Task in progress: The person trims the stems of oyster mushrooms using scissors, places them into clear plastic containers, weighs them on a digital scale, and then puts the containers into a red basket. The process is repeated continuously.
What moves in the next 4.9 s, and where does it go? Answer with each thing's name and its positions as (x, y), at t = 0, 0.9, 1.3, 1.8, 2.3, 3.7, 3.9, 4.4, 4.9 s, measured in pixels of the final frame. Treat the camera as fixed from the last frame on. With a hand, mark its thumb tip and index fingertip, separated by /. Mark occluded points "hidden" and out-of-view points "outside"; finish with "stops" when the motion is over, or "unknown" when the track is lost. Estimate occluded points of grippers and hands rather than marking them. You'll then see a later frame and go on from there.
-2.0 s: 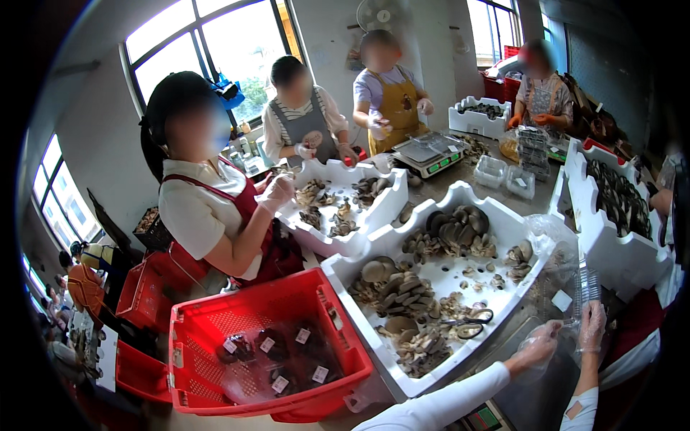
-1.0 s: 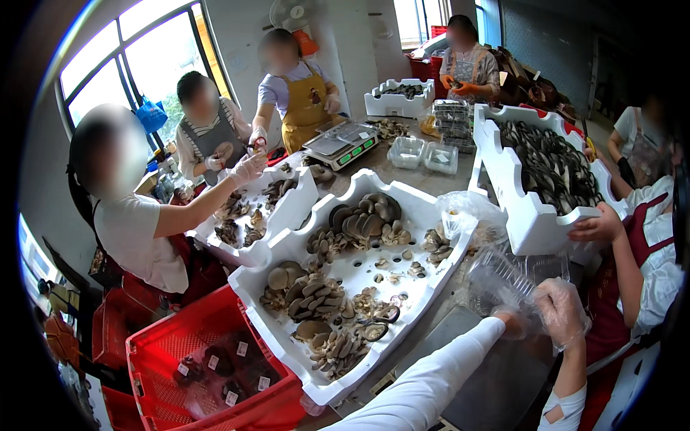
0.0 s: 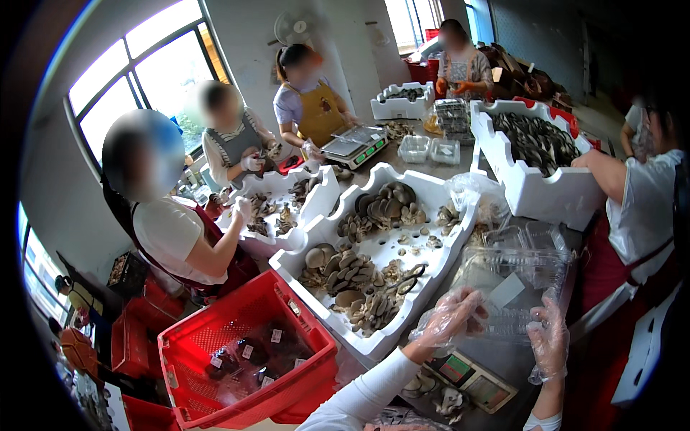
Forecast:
clear plastic clamshell container: (509, 296) (523, 324) (514, 320) (513, 310) stops
black-handled scissors: (399, 281) (399, 281) (399, 281) (399, 281) hidden (387, 261) (386, 265) (386, 276) (391, 281)
large grey oyster mushroom cluster: (354, 226) (354, 226) (354, 226) (354, 226) (364, 237) (350, 263) (356, 273) (374, 284) (369, 283)
left hand: (477, 292)/(482, 299) (354, 275)/(360, 273) (336, 241)/(329, 237) (365, 228)/(342, 217) (371, 230)/(346, 213) (336, 241)/(348, 251) (345, 251)/(347, 263) (359, 267)/(367, 266) (354, 260)/(366, 252)
right hand: (532, 327)/(549, 300) (557, 314)/(555, 330) (536, 299)/(541, 305) (399, 283)/(403, 276) (416, 291)/(417, 292) (397, 288)/(402, 261) (398, 291)/(400, 260) (383, 299)/(392, 275) (395, 305)/(399, 279)

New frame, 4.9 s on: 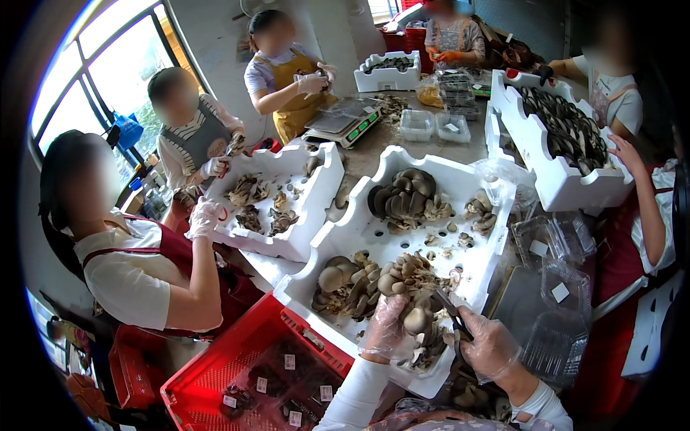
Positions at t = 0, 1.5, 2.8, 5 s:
black-handled scissors: (453, 314) (452, 314) (493, 299) hidden
large grey oyster mushroom cluster: (418, 314) (412, 317) (400, 292) (415, 300)
left hand: (402, 293)/(407, 274) (406, 300)/(405, 279) (411, 303)/(380, 265) (421, 311)/(403, 281)
right hand: (458, 339)/(461, 309) (448, 337)/(458, 310) (509, 316)/(506, 290) (445, 290)/(435, 279)

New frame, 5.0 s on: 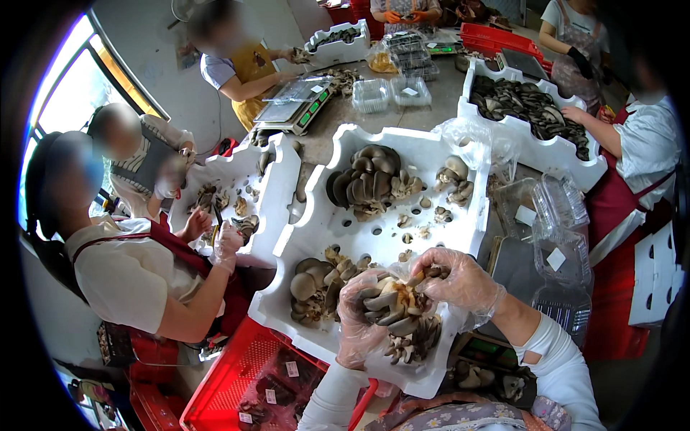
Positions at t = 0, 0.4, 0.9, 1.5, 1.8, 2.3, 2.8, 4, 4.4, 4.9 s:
black-handled scissors: hidden (461, 265) (461, 265) (461, 265) (461, 265) (461, 265) (461, 265) hidden (445, 278) (453, 274)
large grey oyster mushroom cluster: (394, 302) (396, 297) (390, 296) (380, 290) (378, 292) (377, 285) (377, 286) (383, 286) (374, 280) (374, 278)
left hand: (403, 312)/(375, 284) (408, 308)/(390, 278) (402, 305)/(381, 278) (370, 290)/(369, 269) (394, 303)/(370, 268) (400, 308)/(363, 268) (405, 309)/(361, 264) (407, 300)/(371, 278) (394, 298)/(358, 267) (399, 288)/(360, 271)
right hand: (424, 289)/(411, 277) (411, 317)/(398, 273) (427, 279)/(414, 264) (413, 283)/(411, 256) (400, 289)/(398, 280) (429, 252)/(430, 236) (403, 292)/(401, 283) (421, 255)/(425, 254) (458, 261)/(455, 253) (453, 283)/(452, 278)

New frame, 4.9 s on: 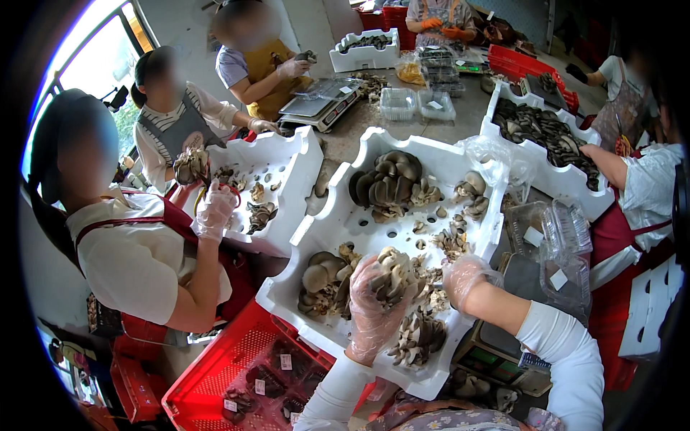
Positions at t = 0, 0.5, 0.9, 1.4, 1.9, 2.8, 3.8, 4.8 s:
black-handled scissors: (462, 282) (475, 276) (440, 297) (442, 300) (451, 311) (444, 297) (457, 286) (593, 322)
large grey oyster mushroom cluster: (391, 276) (392, 276) (390, 277) (390, 277) (392, 275) (400, 284) (393, 285) (510, 330)
left hand: (412, 289)/(380, 268) (412, 288)/(376, 264) (405, 290)/(376, 267) (403, 290)/(376, 269) (409, 290)/(374, 268) (409, 304)/(400, 286) (369, 271)/(381, 265) (524, 327)/(504, 291)
right hand: (460, 292)/(459, 287) (481, 301)/(482, 273) (449, 330)/(452, 296) (444, 333)/(449, 296) (440, 329)/(446, 297) (435, 325)/(444, 292) (452, 308)/(454, 280) (588, 343)/(603, 320)

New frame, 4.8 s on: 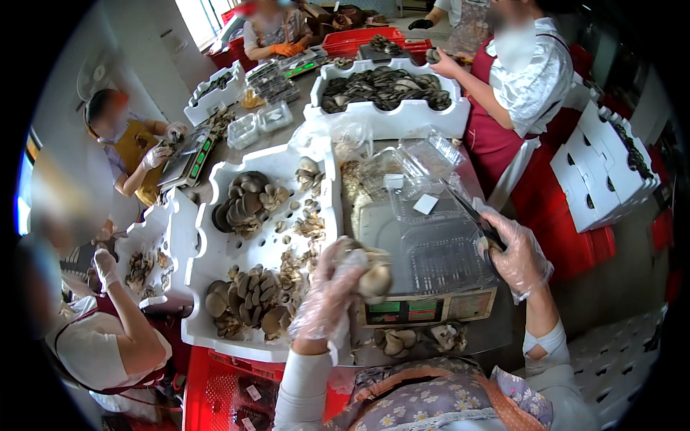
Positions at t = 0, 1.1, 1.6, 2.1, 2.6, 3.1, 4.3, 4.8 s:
black-handled scissors: (478, 221) (498, 249) (500, 255) (494, 255) (491, 248) (371, 233) (347, 240) (310, 266)
large grey oyster mushroom cluster: (369, 272) (448, 255) stops
small grey oyster mushroom cluster: (310, 183) (310, 183) (310, 183) (313, 184) (289, 180) (305, 237) (283, 248) (242, 276)
left hand: (360, 263)/(344, 241) (318, 242)/(312, 229) (310, 192)/(304, 187) (330, 198)/(323, 195) (297, 193)/(301, 189) (321, 267)/(313, 235) (299, 286)/(288, 269) (291, 295)/(262, 267)
right hand: (481, 243)/(482, 213) (492, 260)/(495, 232) (491, 268)/(499, 240) (486, 267)/(494, 243) (478, 256)/(490, 227) (348, 249)/(358, 232) (313, 261)/(330, 235) (320, 289)/(315, 250)

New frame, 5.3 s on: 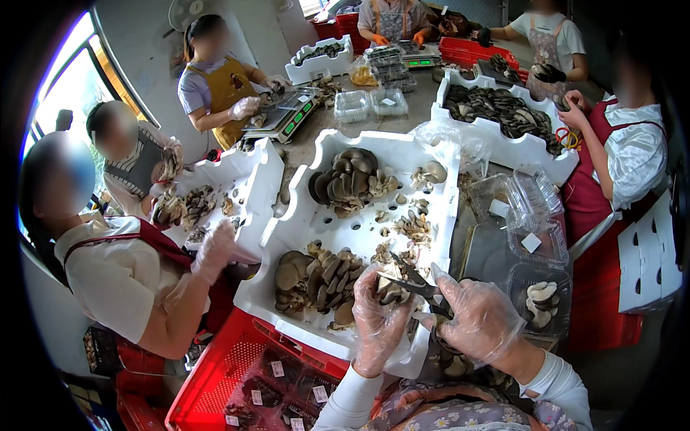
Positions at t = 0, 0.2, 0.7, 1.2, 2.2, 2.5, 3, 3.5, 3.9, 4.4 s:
black-handled scissors: (426, 291) (426, 286) (435, 295) (430, 303) (440, 289) (416, 274) (376, 307) (394, 246) (447, 258) (474, 275)
small grey oyster mushroom cluster: (390, 287) (387, 281) (386, 307) (386, 307) (377, 300) (377, 300) (377, 319) (393, 334) (472, 364) (471, 354)
left hand: (411, 298)/(383, 268) (405, 295)/(380, 268) (378, 322)/(389, 274) (362, 315)/(407, 266) (363, 305)/(387, 257) (357, 284)/(378, 266) (351, 292)/(378, 288) (395, 332)/(392, 303) (477, 369)/(482, 344) (471, 364)/(470, 340)
right hand: (432, 321)/(441, 277) (433, 317)/(441, 282) (452, 329)/(449, 283) (448, 332)/(438, 296) (436, 320)/(441, 288) (416, 301)/(420, 267) (403, 293)/(395, 283) (422, 267)/(414, 246) (452, 278)/(450, 258) (479, 297)/(474, 277)

